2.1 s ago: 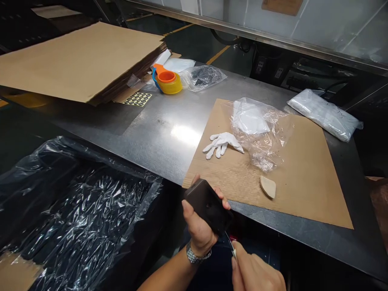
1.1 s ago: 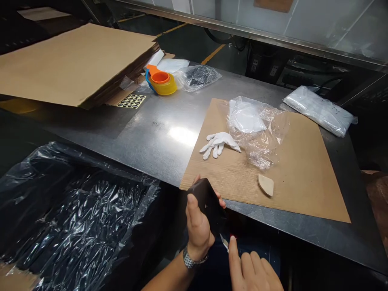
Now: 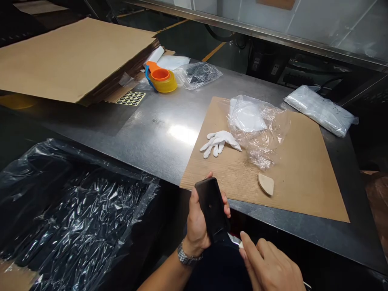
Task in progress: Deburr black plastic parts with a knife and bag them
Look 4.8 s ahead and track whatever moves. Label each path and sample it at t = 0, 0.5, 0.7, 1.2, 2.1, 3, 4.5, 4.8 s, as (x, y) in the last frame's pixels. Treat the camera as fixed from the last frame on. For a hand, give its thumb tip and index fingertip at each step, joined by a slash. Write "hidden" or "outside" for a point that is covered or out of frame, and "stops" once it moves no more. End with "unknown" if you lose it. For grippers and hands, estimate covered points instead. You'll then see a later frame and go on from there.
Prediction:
black plastic housing: (212, 209) (215, 209) (216, 209) (217, 210) (221, 207) (233, 225) (237, 241) (235, 235)
cream-handled utility knife: (245, 247) (248, 244) (249, 242) (247, 243) (283, 195) (288, 191) stops
left hand: (197, 186)/(211, 173) (201, 187)/(212, 175) (203, 184)/(215, 176) (206, 183)/(218, 176) (216, 181)/(234, 184) (236, 194)/(248, 209) (236, 205)/(256, 242) (233, 201)/(250, 224)
right hand: (246, 251)/(243, 234) (248, 246)/(246, 231) (252, 245)/(247, 232) (249, 244)/(248, 245) (280, 195)/(273, 196) (232, 245)/(230, 218) (260, 204)/(250, 199) (261, 223)/(249, 209)

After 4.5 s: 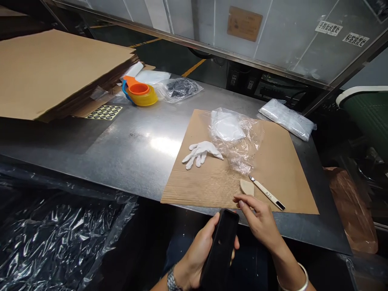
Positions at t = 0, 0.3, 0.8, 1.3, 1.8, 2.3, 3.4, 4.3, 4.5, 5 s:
black plastic housing: (220, 248) (218, 243) (216, 244) (221, 240) (216, 233) (213, 223) (225, 191) stops
small clear plastic bag: hidden hidden hidden hidden hidden hidden (228, 136) (234, 168) (233, 174) (232, 177)
left hand: (218, 212)/(237, 246) (215, 208)/(231, 229) (213, 207)/(231, 230) (224, 219)/(234, 224) (214, 206)/(231, 220) (210, 200)/(220, 207) (215, 173)/(215, 167) (234, 155)/(234, 165) (236, 162)/(232, 173) (231, 176)/(230, 185)
right hand: (239, 208)/(230, 204) (241, 226)/(228, 214) (229, 267)/(227, 263) (236, 226)/(231, 224) (237, 206)/(231, 207) (232, 207)/(226, 205) (223, 133)/(224, 131) (248, 156)/(240, 162) (242, 169)/(242, 176) (230, 184)/(240, 190)

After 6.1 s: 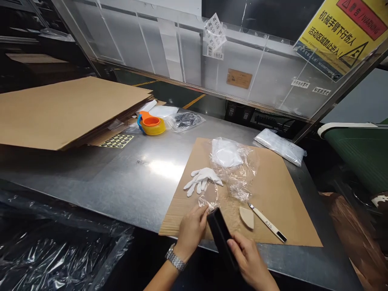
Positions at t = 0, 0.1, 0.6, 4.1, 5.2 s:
black plastic housing: hidden hidden hidden (223, 233) outside
beige wedge-shaped pad: (247, 217) (247, 217) (247, 217) (247, 216) (229, 283)
small clear plastic bag: (209, 199) (210, 200) (212, 213) hidden hidden
left hand: (206, 211)/(211, 208) (206, 212)/(213, 209) (217, 235)/(225, 226) (215, 213)/(229, 208) (208, 285)/(233, 274)
right hand: (230, 237)/(229, 249) (229, 239)/(230, 254) (228, 238)/(226, 236) (243, 231)/(238, 213) outside/(224, 266)

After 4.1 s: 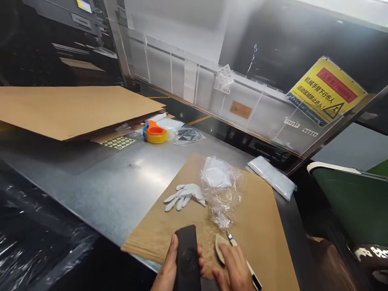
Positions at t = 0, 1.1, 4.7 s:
black plastic housing: (188, 260) outside (162, 283)
beige wedge-shaped pad: (222, 247) outside outside
left hand: (185, 234)/(202, 232) outside (169, 251)/(177, 263)
right hand: (212, 264)/(212, 241) outside outside

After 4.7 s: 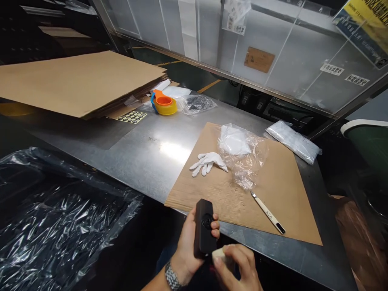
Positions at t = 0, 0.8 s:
black plastic housing: (205, 228) (220, 258)
beige wedge-shaped pad: (221, 258) (251, 204)
left hand: (205, 206)/(215, 215) (231, 263)/(234, 252)
right hand: (223, 268)/(215, 263) (236, 244)/(231, 239)

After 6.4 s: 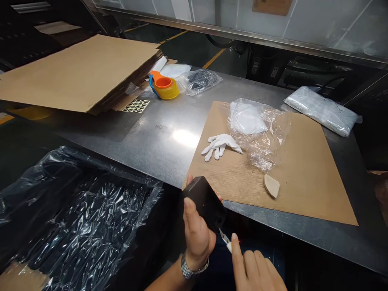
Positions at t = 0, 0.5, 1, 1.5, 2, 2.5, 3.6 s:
black plastic housing: (206, 205) (214, 208) (212, 208) (214, 209) (217, 210) (219, 210) (240, 228)
cream-handled utility knife: (232, 250) (251, 241) (248, 245) (250, 245) (251, 243) (250, 246) (303, 204)
left hand: (185, 197)/(187, 178) (199, 186)/(208, 175) (200, 190)/(204, 174) (198, 190)/(205, 175) (206, 186)/(213, 176) (207, 188)/(212, 176) (241, 201)/(259, 213)
right hand: (246, 254)/(235, 233) (255, 249)/(249, 226) (251, 251)/(246, 230) (252, 249)/(247, 228) (256, 245)/(252, 242) (249, 243)/(248, 254) (228, 258)/(228, 239)

